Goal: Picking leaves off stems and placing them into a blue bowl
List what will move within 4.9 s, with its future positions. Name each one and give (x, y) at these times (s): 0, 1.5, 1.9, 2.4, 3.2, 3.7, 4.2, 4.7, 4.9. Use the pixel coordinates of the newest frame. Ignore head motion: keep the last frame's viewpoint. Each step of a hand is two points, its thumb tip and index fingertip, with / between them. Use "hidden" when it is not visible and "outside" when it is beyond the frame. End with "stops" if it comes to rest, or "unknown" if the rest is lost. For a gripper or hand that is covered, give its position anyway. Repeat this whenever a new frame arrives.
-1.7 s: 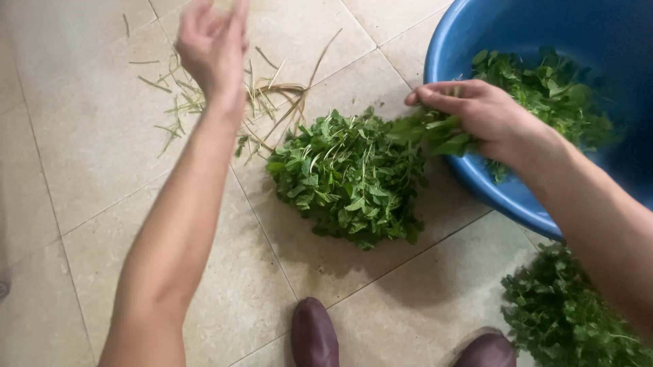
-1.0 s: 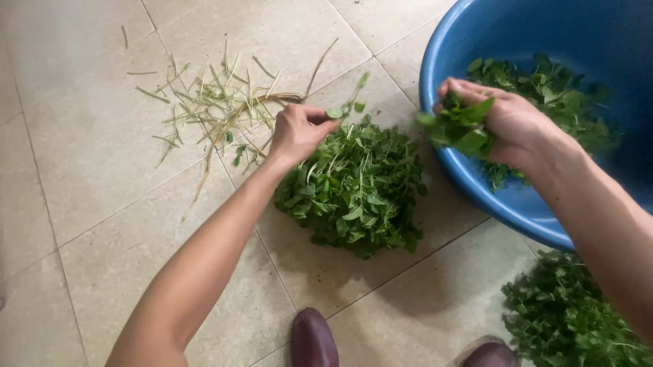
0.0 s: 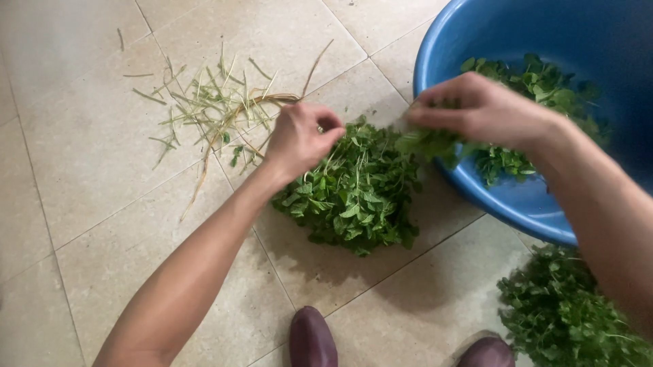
handful of mint leaves: (433, 144) (436, 140) (443, 152) (413, 160) (409, 178) (398, 174) (536, 80) hidden hidden
small mint sprig: hidden hidden (364, 122) (385, 140) hidden hidden hidden hidden hidden
mint sprig: hidden hidden hidden hidden (352, 135) (356, 132) (359, 132) (395, 112) (381, 109)
left hand: (345, 136)/(344, 130) (330, 151)/(330, 158) (346, 140)/(344, 136) (373, 149)/(374, 143) (359, 117)/(349, 116) (362, 111)/(352, 110) (357, 111)/(362, 113) (398, 112)/(399, 110) (397, 110)/(392, 108)
right hand: (409, 115)/(409, 133) (420, 102)/(412, 111) (414, 109)/(411, 126) (381, 132)/(377, 131) (375, 153)/(368, 157) (372, 149)/(369, 152) (558, 63)/(567, 62) (412, 129)/(410, 152) (410, 122)/(413, 144)

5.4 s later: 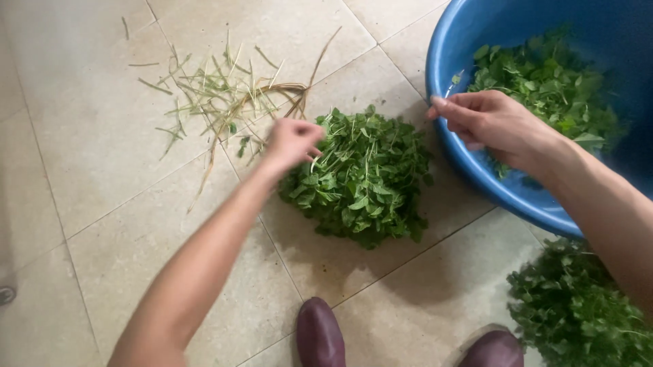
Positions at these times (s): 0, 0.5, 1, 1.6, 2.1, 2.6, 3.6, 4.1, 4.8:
handful of mint leaves: hidden hidden hidden hidden (450, 134) (449, 133) (433, 104) (412, 121) (412, 119)
long mint sprig: hidden hidden hidden hidden hidden hidden (339, 153) (378, 150) (379, 139)
left hand: (320, 133)/(319, 130) (353, 129)/(357, 132) (387, 123)/(387, 124) (392, 108)/(393, 109) (342, 142)/(343, 140) (363, 110)/(361, 105) (368, 118)/(370, 115) (388, 106)/(372, 103) (388, 100)/(378, 95)
right hand: (438, 106)/(436, 123) (423, 124)/(420, 131) (395, 108)/(397, 116) (405, 124)/(404, 138) (432, 105)/(426, 114) (427, 113)/(423, 121) (420, 114)/(432, 133) (384, 130)/(390, 148) (393, 124)/(379, 127)

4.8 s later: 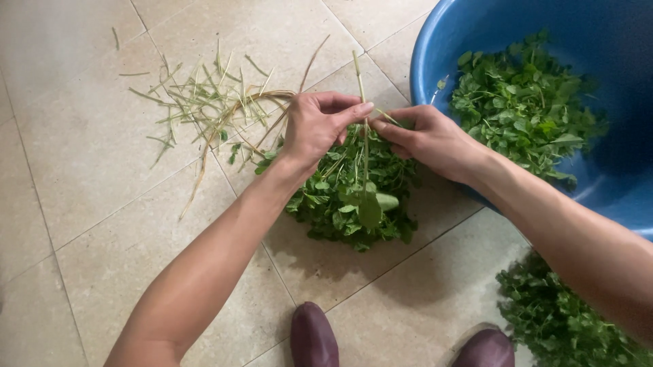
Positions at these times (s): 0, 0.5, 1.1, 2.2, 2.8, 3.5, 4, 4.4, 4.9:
handful of mint leaves: (396, 122) (391, 119) (390, 133) (393, 125) (431, 91) (393, 125) (435, 85) (397, 113) (430, 107)
long mint sprig: (365, 143) (365, 135) (343, 107) (357, 103) (336, 92) (324, 81) (310, 74) (316, 68) hidden
left hand: (373, 104)/(363, 100) (364, 98)/(355, 96) (329, 78)/(321, 82) (363, 96)/(356, 89) (340, 91)/(336, 82) (336, 73)/(326, 80) (329, 77)/(321, 81) (350, 93)/(345, 91) (224, 62)/(215, 64)
right hand: (378, 128)/(365, 131) (379, 127)/(377, 131) (366, 145)/(368, 153) (366, 141)/(374, 146) (424, 73)/(416, 93) (376, 127)/(372, 125) (413, 78)/(407, 81) (376, 113)/(377, 124) (435, 81)/(422, 90)

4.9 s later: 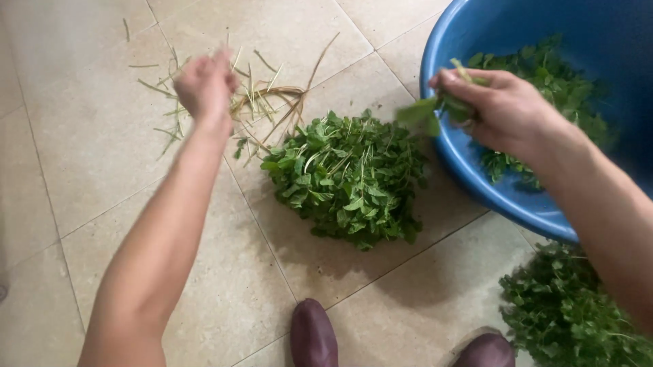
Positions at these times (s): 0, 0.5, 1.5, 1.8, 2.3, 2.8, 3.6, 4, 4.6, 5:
handful of mint leaves: (441, 106) (452, 121) (426, 136) (428, 113) (443, 136) (421, 125) (440, 148) (412, 142) (398, 125) (484, 76)
leafy mint sprig: hidden hidden (342, 152) (325, 131) (297, 114) (379, 124) hidden hidden hidden hidden
long mint sprig: hidden hidden hidden hidden hidden hidden hidden (339, 120) (346, 99) (359, 87)
left hand: (235, 55)/(226, 56) (300, 145)/(309, 154) (338, 156)/(341, 146) (345, 147)/(347, 141) (328, 124)/(332, 122) (361, 136)/(367, 128) (345, 132)/(347, 124) (345, 104)/(338, 104) (355, 92)/(347, 94) (361, 85)/(361, 79)
right hand: (448, 80)/(433, 89) (446, 92)/(434, 99) (416, 109)/(414, 118) (414, 88)/(413, 81) (425, 129)/(425, 143) (389, 110)/(383, 112) (415, 128)/(412, 151) (387, 144)/(383, 152) (381, 143)/(386, 143) (479, 76)/(479, 78)

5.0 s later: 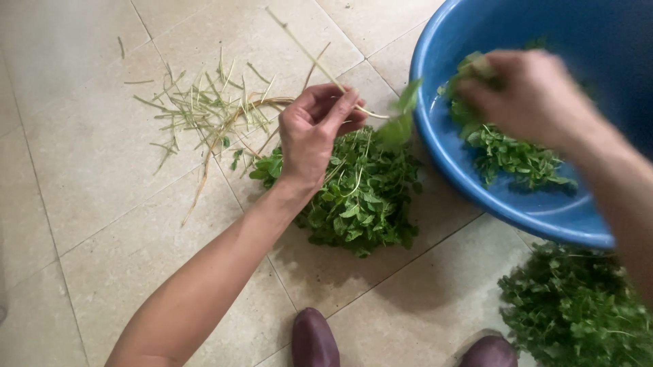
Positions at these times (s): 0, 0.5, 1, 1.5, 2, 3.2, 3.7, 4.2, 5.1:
long mint sprig: (349, 100) (346, 101) (330, 95) (316, 102) hidden hidden hidden hidden hidden
handful of mint leaves: hidden hidden hidden hidden (431, 127) hidden hidden hidden (416, 146)
left hand: (351, 98)/(351, 92) (345, 99)/(345, 94) (334, 91)/(332, 90) (348, 110)/(347, 108) (223, 67)/(223, 64) (360, 118)/(352, 117) (353, 108)/(347, 106) (362, 120)/(356, 116) (323, 129)/(325, 129)
right hand: (467, 84)/(467, 86) (472, 88)/(458, 78) (404, 140)/(407, 135) (383, 131)/(372, 128) (429, 102)/(421, 111) (360, 138)/(359, 134) (380, 145)/(376, 148) (365, 132)/(364, 126) (400, 127)/(398, 130)

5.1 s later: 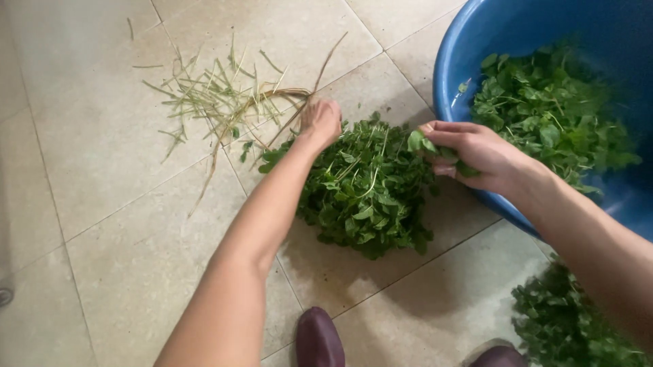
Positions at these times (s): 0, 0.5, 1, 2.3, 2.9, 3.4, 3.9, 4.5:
handful of mint leaves: (437, 151) (443, 153) (420, 141) (403, 144) (433, 164) (436, 152) (416, 154) (439, 159)
small mint sprig: hidden (330, 133) (370, 119) (370, 128) hidden hidden hidden hidden
small mint sprig: hidden hidden hidden hidden hidden (347, 127) (385, 136) hidden
left hand: (334, 124)/(336, 124) (334, 143)/(331, 136) (374, 138)/(372, 143) (377, 131)/(383, 125) (320, 138)/(319, 138) (354, 113)/(354, 112) (387, 130)/(384, 126) (323, 136)/(325, 138)
right hand: (421, 130)/(418, 133) (423, 123)/(423, 133) (401, 117)/(393, 111) (379, 137)/(380, 142) (415, 144)/(411, 149) (415, 125)/(413, 138) (388, 136)/(385, 143) (417, 132)/(408, 138)

